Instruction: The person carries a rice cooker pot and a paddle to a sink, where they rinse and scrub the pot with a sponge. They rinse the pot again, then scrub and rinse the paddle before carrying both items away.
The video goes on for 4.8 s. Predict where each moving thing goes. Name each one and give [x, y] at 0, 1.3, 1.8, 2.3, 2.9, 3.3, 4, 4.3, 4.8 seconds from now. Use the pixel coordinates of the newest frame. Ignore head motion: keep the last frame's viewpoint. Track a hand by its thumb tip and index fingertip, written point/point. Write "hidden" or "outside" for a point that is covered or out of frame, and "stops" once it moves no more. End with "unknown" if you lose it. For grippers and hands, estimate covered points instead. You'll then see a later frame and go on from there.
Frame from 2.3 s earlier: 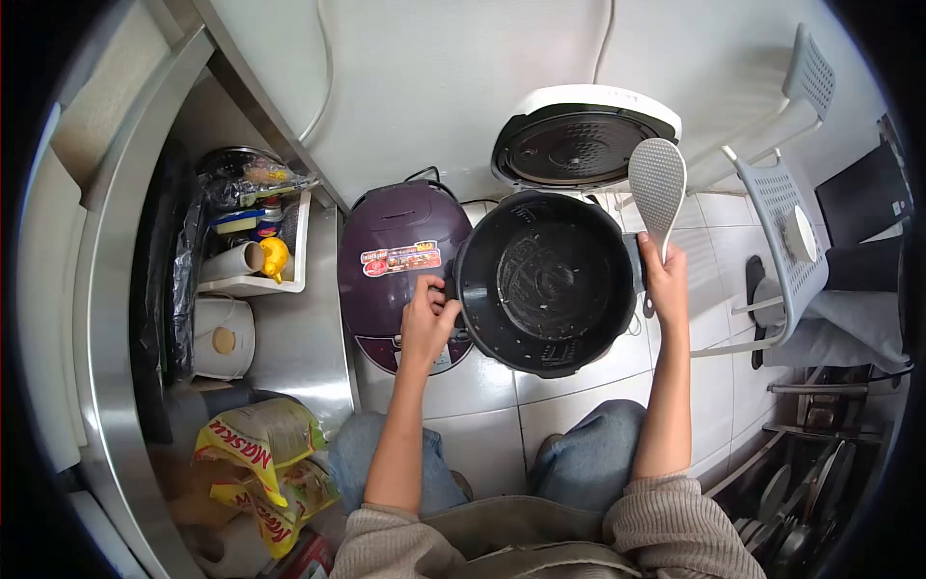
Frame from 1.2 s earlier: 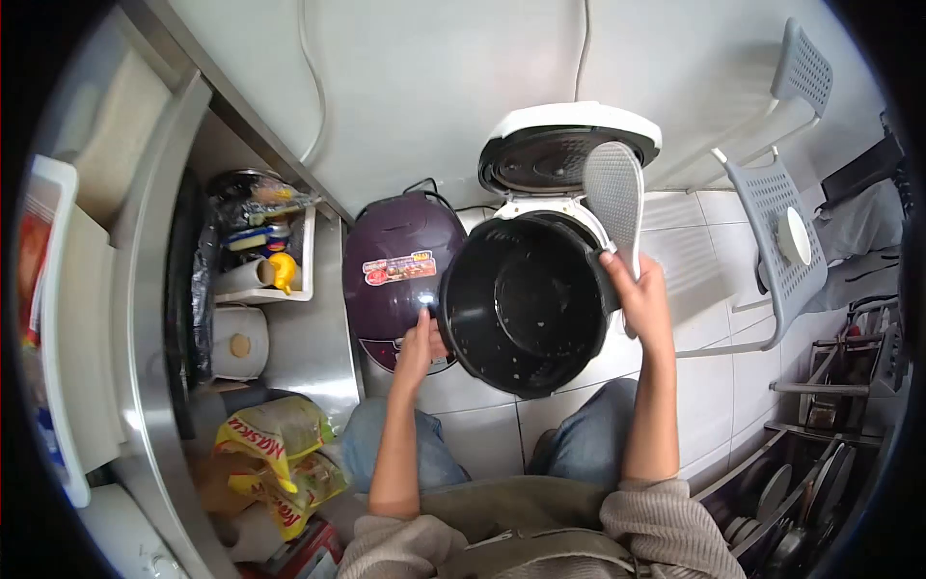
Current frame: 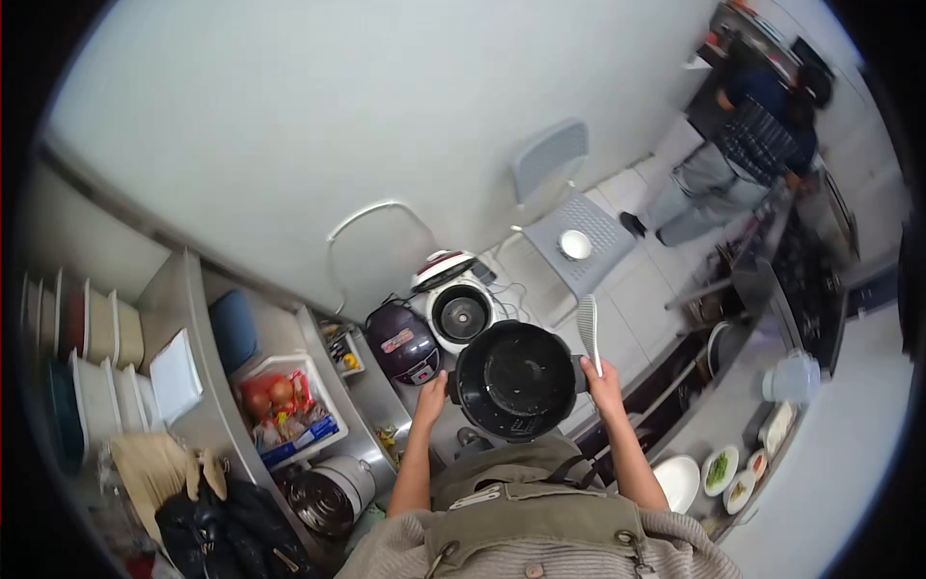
black rice cooker pot: [515, 379] [684, 382] [665, 424] [658, 428] [696, 381] [740, 355] [751, 224] [760, 182] [765, 160]
white rice paddle: [590, 333] [722, 428] [653, 488] [641, 495] [704, 442] [766, 395] [786, 239] [791, 206] [789, 181]
left hand: [441, 370]/[451, 380] [676, 320]/[657, 325] [698, 375]/[682, 374] [690, 380]/[684, 382] [707, 326]/[702, 329] [727, 299]/[723, 299] [718, 189]/[714, 193] [734, 150]/[732, 152] [743, 132]/[742, 133]
right hand: [584, 356]/[582, 368] [713, 430]/[702, 433] [647, 480]/[636, 475] [635, 484]/[625, 478] [696, 439]/[682, 441] [761, 399]/[751, 405] [784, 244]/[780, 255] [789, 208]/[784, 216] [788, 181]/[784, 189]

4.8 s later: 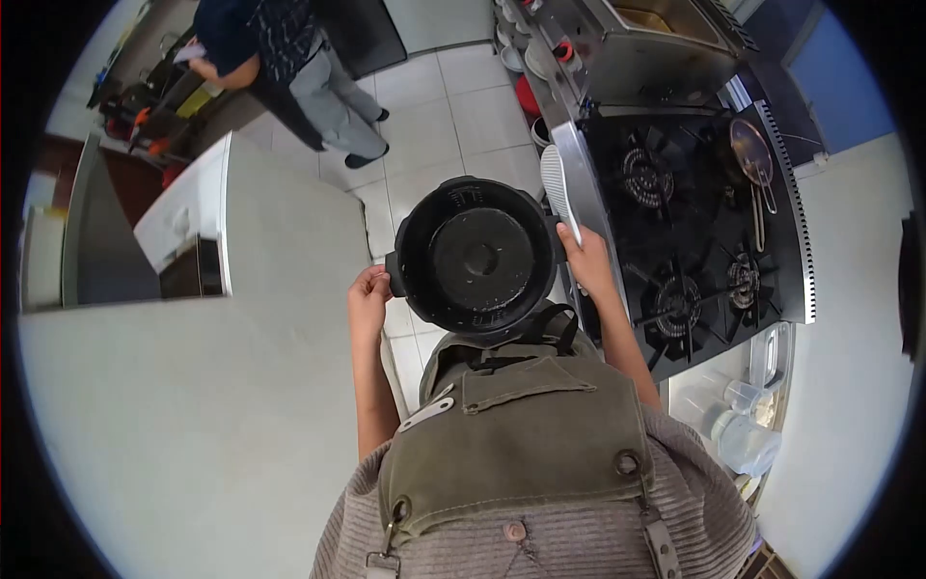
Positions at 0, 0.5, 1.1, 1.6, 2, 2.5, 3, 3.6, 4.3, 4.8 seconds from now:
black rice cooker pot: [475, 256] [461, 69] outside outside outside outside [169, 47] [161, 76] [193, 81] [198, 89]
white rice paddle: [560, 195] [519, 59] outside outside outside outside [174, 33] [187, 53] [219, 64] [225, 76]
left hand: [384, 270]/[387, 264] [388, 66]/[393, 76] outside outside outside [151, 21]/[154, 21] [151, 78]/[153, 79] [149, 94]/[152, 94] [186, 90]/[189, 95] [190, 94]/[191, 100]
right hand: [561, 221]/[565, 232] [525, 59]/[527, 71] outside outside outside outside [176, 25]/[181, 26] [176, 55]/[178, 58] [207, 71]/[211, 68] [215, 78]/[218, 78]

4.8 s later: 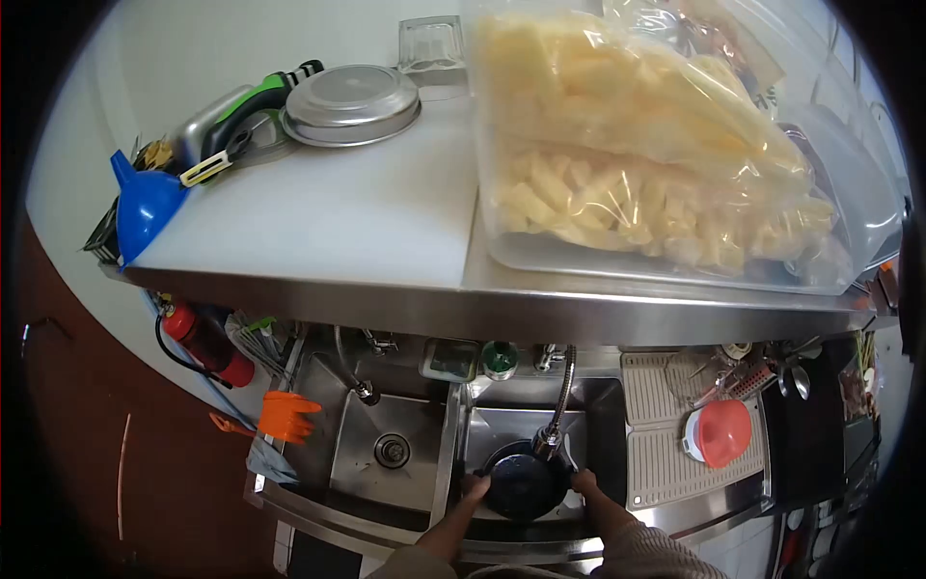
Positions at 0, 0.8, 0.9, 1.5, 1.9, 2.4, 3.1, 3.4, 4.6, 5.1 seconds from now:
white rice paddle: [570, 460] [653, 484] [660, 482] [668, 465] stops
chrome flexible faucet: [564, 391] [557, 367] [558, 365] [563, 371] [562, 372] [555, 374] [571, 374] [556, 371] [568, 370] [559, 381]
left hand: [489, 473]/[476, 475] [554, 420]/[550, 399] [554, 412]/[552, 392] [550, 435]/[544, 412] [553, 431]/[547, 408] [443, 478]/[428, 459] [343, 520]/[321, 514] stops
right hand: [568, 475]/[574, 478] [651, 503]/[663, 496] [654, 502]/[667, 495] [579, 344]/[571, 339] [578, 384]/[567, 384] [530, 418]/[535, 409] [555, 422]/[560, 415] [532, 415]/[537, 408] [553, 416]/[557, 408] [533, 428]/[539, 420]

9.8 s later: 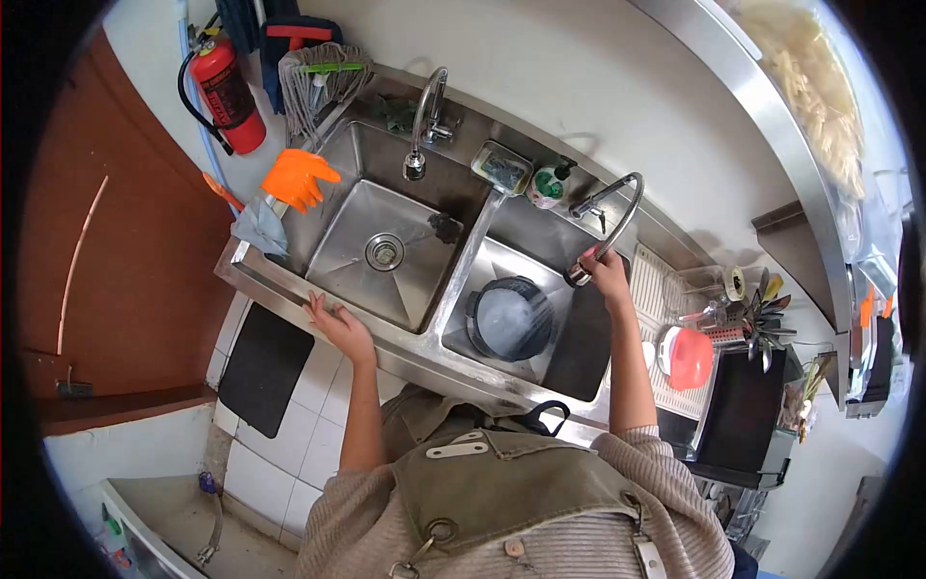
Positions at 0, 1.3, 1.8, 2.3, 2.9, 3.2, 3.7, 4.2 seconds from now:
chrome flexible faucet: [624, 220] [622, 220] [615, 214] [609, 211] [620, 222] [619, 218] [606, 208] [608, 210]
left hand: [338, 304]/[322, 291] [339, 303]/[325, 290] [342, 303]/[328, 290] [343, 304]/[331, 290] [345, 304]/[333, 291] [344, 304]/[332, 290] [347, 305]/[335, 290] [500, 332]/[503, 321]
right hand: [584, 253]/[585, 254] [588, 253]/[593, 253] [570, 241]/[575, 241] [569, 240]/[575, 240] [592, 259]/[598, 256] [593, 257]/[598, 252] [568, 237]/[577, 236] [567, 241]/[574, 240]

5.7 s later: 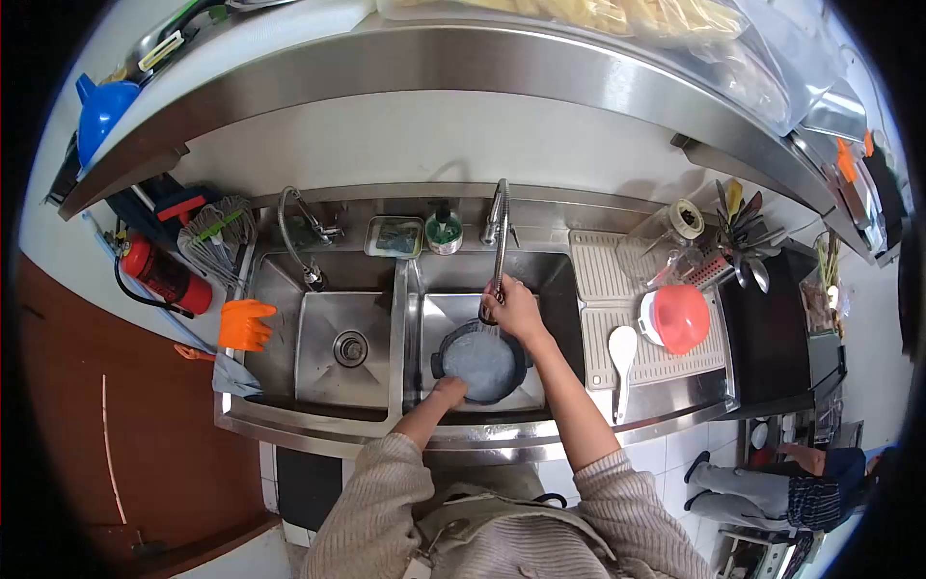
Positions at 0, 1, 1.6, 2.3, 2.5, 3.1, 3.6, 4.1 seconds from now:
black rice cooker pot: [482, 362] [481, 362] [484, 361] [483, 361] [480, 362] [480, 362] [482, 367] [492, 344]
left hand: [460, 398]/[458, 391] [472, 379]/[480, 372] [475, 400]/[477, 392] [452, 391]/[454, 382] [451, 389]/[460, 383] [453, 389]/[453, 390] [472, 392]/[478, 385] [485, 342]/[490, 336]
right hand: [487, 293]/[493, 286] [491, 293]/[497, 286] [506, 290]/[511, 281] [494, 292]/[501, 284] [484, 293]/[493, 285] [493, 282]/[504, 270] [497, 284]/[508, 270] [519, 274]/[526, 260]

